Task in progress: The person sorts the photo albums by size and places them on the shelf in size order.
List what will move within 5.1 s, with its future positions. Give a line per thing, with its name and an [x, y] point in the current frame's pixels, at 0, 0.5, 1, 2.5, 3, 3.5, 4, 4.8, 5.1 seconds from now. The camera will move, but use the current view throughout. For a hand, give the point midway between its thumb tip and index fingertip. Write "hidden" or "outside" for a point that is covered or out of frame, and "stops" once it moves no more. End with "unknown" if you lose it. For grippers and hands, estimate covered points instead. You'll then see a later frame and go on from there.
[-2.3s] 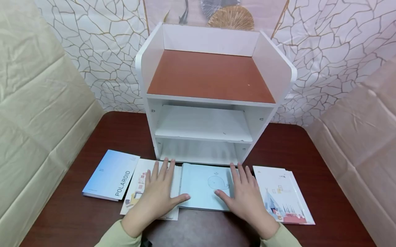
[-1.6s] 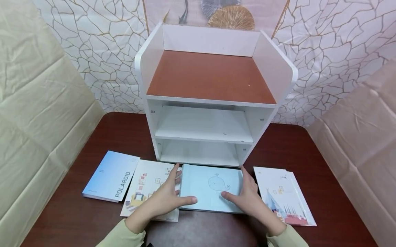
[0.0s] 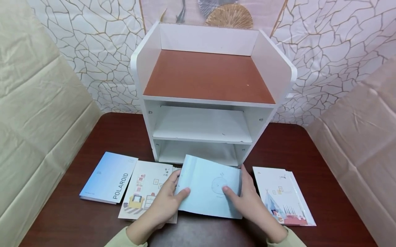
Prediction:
large light-blue whale album stack: [210, 187] [207, 181] [206, 170] [212, 121] [214, 97] [213, 82] [212, 78] stops
left hand: [193, 177] [187, 173] [177, 163] [173, 138] [174, 108] [178, 90] [176, 90] [170, 141] [163, 156]
right hand: [236, 174] [239, 172] [237, 175] [251, 141] [260, 115] [256, 98] [257, 96] [227, 144] [214, 158]

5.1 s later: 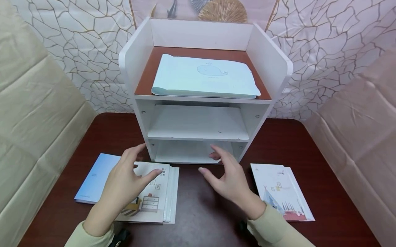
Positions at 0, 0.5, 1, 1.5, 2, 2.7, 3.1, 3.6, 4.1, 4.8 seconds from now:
white album stack with yellow armchair cover: [149, 191] [149, 191] [149, 191] [149, 191] [156, 191] [160, 193] [173, 191] [184, 191] [190, 185] [192, 175]
left hand: [158, 157] [151, 169] [149, 172] [150, 175] [154, 178] [158, 178] [164, 177] [173, 176] [178, 176] [184, 178]
right hand: [210, 157] [198, 171] [191, 181] [190, 184] [188, 184] [190, 183] [194, 183] [201, 177] [207, 171] [211, 160]

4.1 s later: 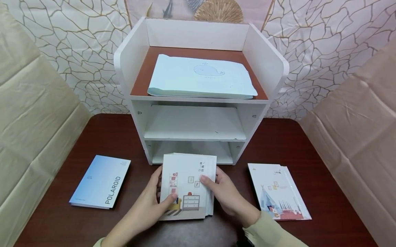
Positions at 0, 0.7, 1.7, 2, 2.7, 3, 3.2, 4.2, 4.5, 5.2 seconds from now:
white album stack with yellow armchair cover: [187, 186] [190, 175] [178, 165] [174, 161] [176, 152] [174, 147] [171, 143] [171, 127] [170, 123] [171, 119]
left hand: [175, 177] [182, 179] [168, 166] [163, 163] [166, 162] [163, 159] [160, 154] [161, 143] [162, 140] [163, 138]
right hand: [204, 171] [208, 161] [197, 173] [194, 180] [195, 174] [193, 169] [191, 165] [189, 150] [189, 146] [190, 142]

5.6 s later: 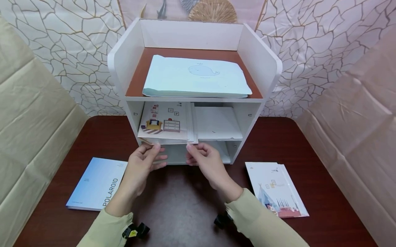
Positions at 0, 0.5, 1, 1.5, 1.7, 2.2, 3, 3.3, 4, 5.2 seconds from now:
white album stack with teepee cover: [275, 189] [275, 189] [275, 189] [275, 189] [275, 189] [274, 188] [269, 195] [268, 197] [251, 184] [227, 176]
left hand: [164, 145] [188, 158] [226, 179] [247, 186] [252, 188] [258, 193] [255, 201] [252, 202] [237, 186] [225, 178]
right hand: [192, 148] [225, 165] [257, 169] [271, 172] [277, 172] [287, 174] [284, 177] [281, 177] [267, 166] [247, 160]

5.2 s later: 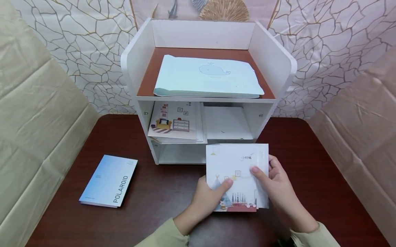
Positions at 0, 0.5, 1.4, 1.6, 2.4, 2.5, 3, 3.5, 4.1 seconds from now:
white album stack with teepee cover: [237, 177] [225, 165] [226, 143] [227, 144] [225, 131] [225, 129] [223, 122] stops
left hand: [234, 179] [223, 168] [221, 162] [221, 163] [219, 149] [219, 147] [219, 140] [220, 141] [210, 154]
right hand: [257, 161] [244, 172] [244, 157] [246, 157] [243, 153] [242, 150] [241, 141] [241, 142] [231, 150]

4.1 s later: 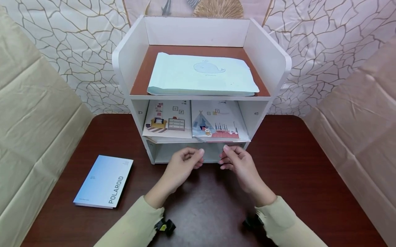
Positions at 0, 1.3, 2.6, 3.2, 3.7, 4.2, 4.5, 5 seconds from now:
small blue Polaroid album stack: [104, 180] [104, 180] [123, 191] [135, 192] [145, 191] [169, 188] [184, 179] [193, 174]
left hand: [206, 153] [115, 158] [128, 174] [135, 176] [141, 178] [155, 179] [170, 179] [183, 177]
right hand: [227, 148] [149, 177] [147, 179] [152, 182] [164, 175] [186, 171] [202, 164] [210, 162]

